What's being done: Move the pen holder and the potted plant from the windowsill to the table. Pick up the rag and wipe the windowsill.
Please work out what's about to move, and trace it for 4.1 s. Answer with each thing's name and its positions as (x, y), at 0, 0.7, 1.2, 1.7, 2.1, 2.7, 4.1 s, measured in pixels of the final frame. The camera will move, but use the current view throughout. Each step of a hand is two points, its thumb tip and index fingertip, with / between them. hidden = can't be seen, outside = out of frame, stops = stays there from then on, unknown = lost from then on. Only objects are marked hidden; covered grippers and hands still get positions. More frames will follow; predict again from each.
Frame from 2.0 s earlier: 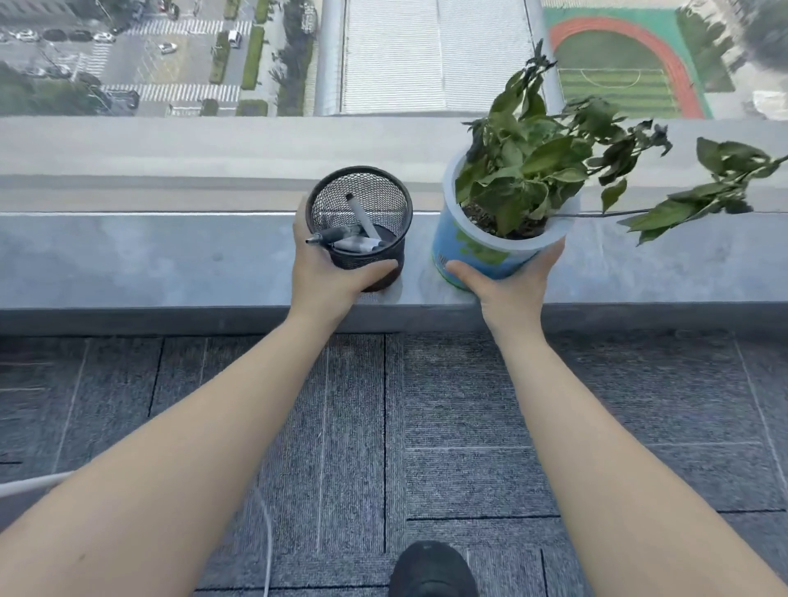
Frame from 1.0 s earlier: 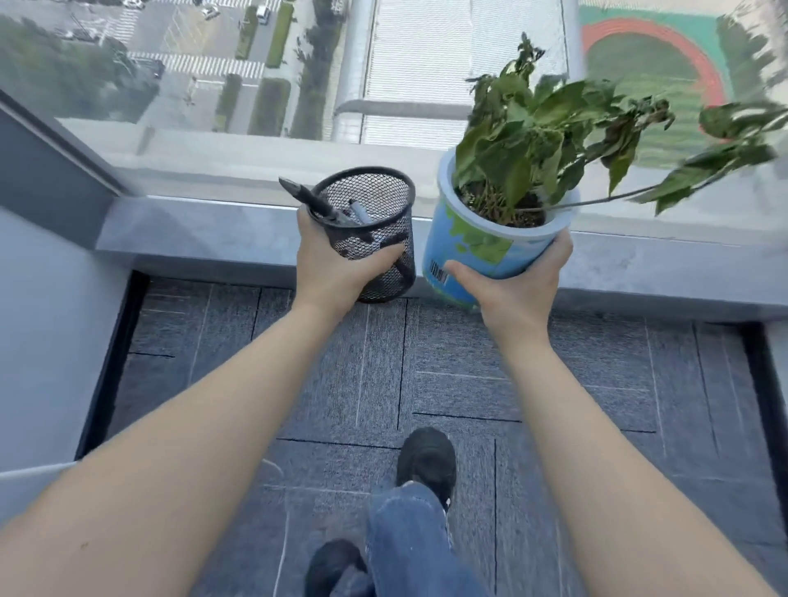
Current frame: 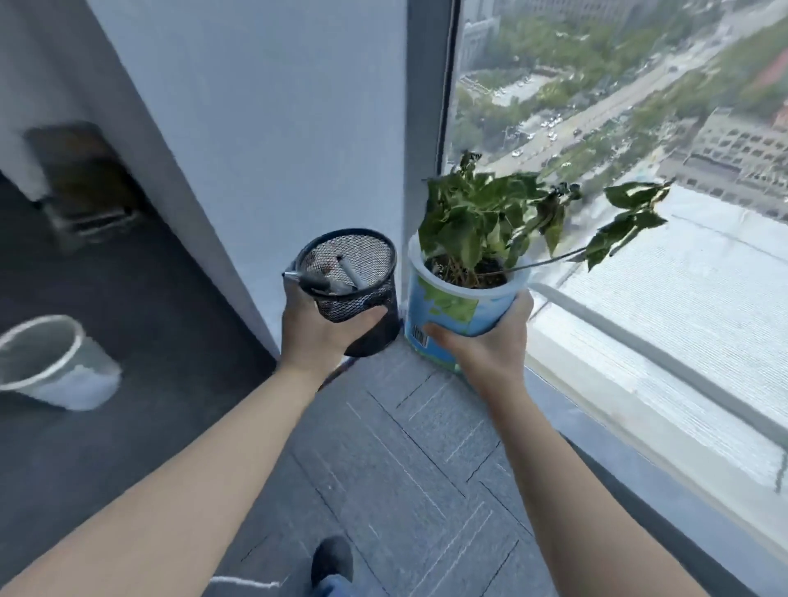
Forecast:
black mesh pen holder: (352, 291) hidden hidden hidden hidden hidden outside
plant in a blue pot: (468, 276) outside hidden hidden hidden outside outside
left hand: (384, 309)/(335, 275) outside unknown
right hand: (426, 329)/(488, 285) outside unknown

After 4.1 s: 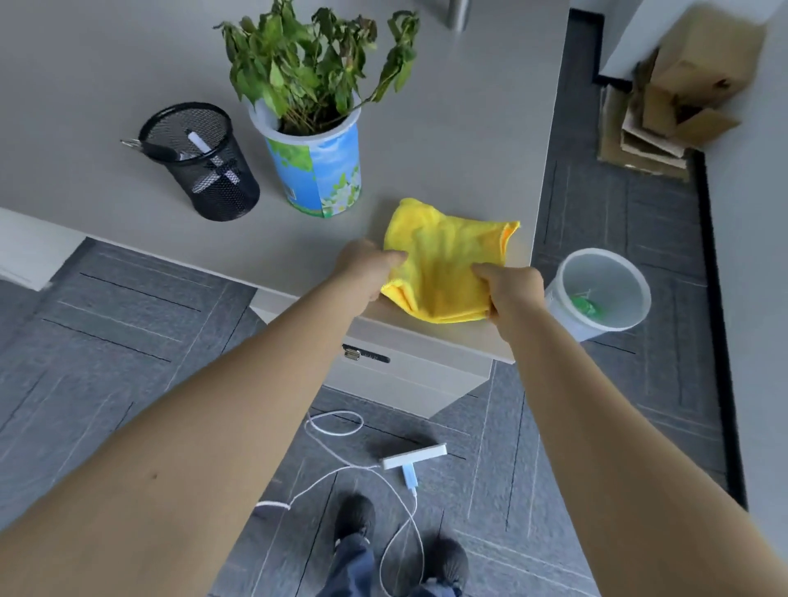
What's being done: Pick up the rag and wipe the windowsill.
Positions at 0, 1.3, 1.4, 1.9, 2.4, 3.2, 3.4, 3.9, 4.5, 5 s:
yellow rag: (446, 263) hidden hidden hidden outside outside outside outside outside outside

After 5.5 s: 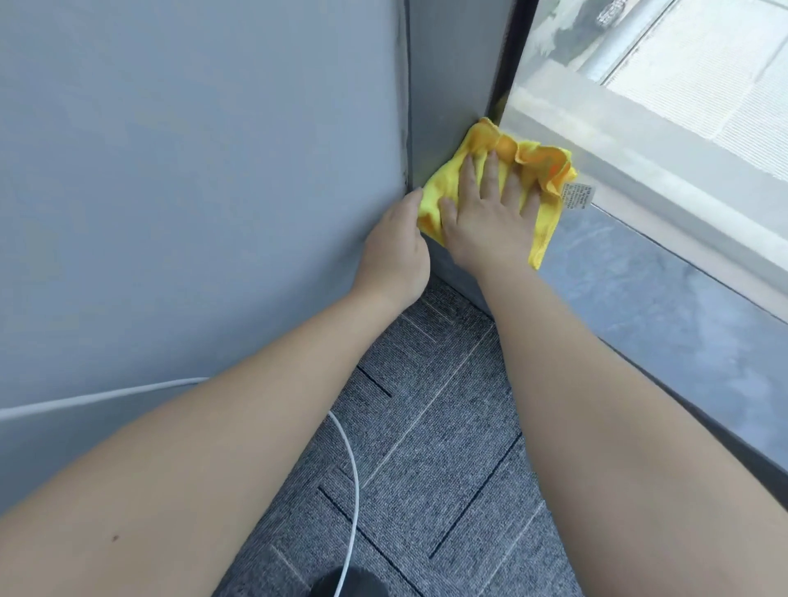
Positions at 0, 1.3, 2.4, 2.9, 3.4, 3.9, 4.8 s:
yellow rag: (497, 191) (622, 298) outside outside outside outside outside
left hand: (405, 224)/(411, 187) (546, 268)/(535, 237) outside/(746, 357) outside/(764, 368) outside outside outside
right hand: (447, 195)/(469, 154) (569, 301)/(590, 249) outside outside outside outside outside

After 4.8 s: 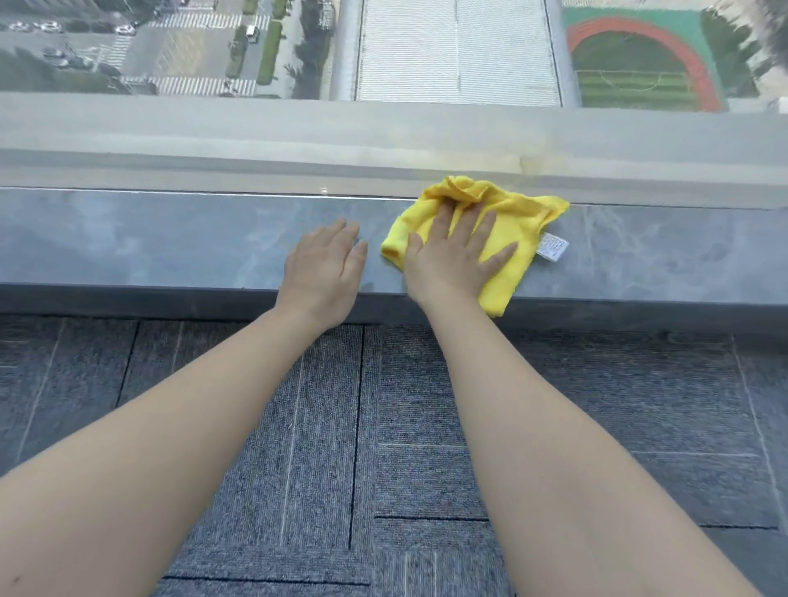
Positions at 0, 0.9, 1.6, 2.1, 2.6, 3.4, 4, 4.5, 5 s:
yellow rag: (475, 240) (502, 252) (621, 241) (697, 256) (677, 244) outside outside outside outside
left hand: (363, 243)/(353, 225) (403, 263)/(407, 231) (502, 267)/(483, 229) (580, 272)/(560, 231) (604, 263)/(567, 234) (744, 267)/(702, 236) outside outside outside
right hand: (416, 230)/(449, 197) (459, 267)/(463, 228) (559, 233)/(578, 202) (655, 273)/(654, 231) (634, 248)/(642, 208) outside outside outside outside

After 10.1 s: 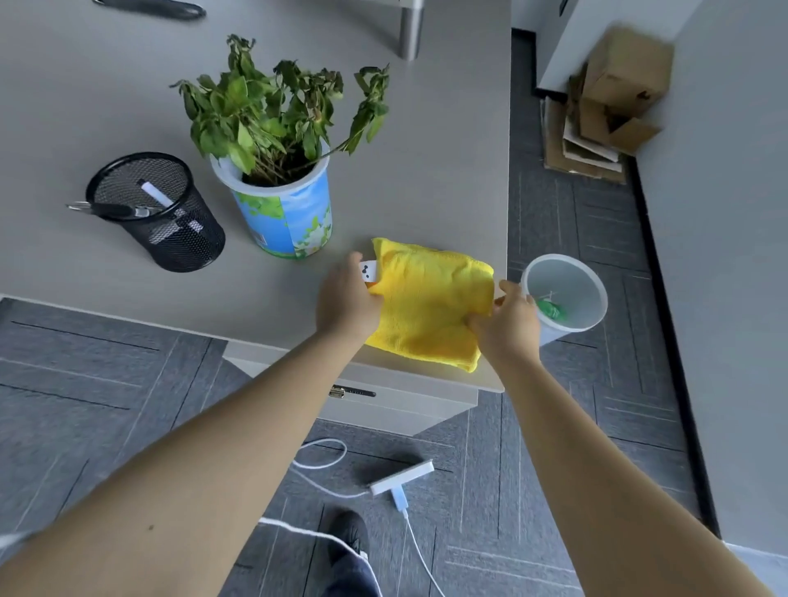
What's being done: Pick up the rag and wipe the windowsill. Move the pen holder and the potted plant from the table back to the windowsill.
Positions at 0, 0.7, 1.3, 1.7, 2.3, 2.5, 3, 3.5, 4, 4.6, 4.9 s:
black mesh pen holder: (158, 212) (158, 212) (178, 208) (225, 222) (613, 509) outside hidden hidden hidden outside outside
plant in a blue pot: (277, 172) (277, 172) (285, 171) (356, 186) outside outside hidden hidden hidden hidden outside
left hand: (373, 290)/(359, 259) (192, 249)/(98, 237) (214, 222)/(189, 216) (266, 243)/(249, 221) outside/(598, 459) outside unknown
right hand: (473, 318)/(498, 278) (244, 247)/(326, 183) (259, 220)/(311, 173) (319, 241)/(386, 196) outside outside unknown

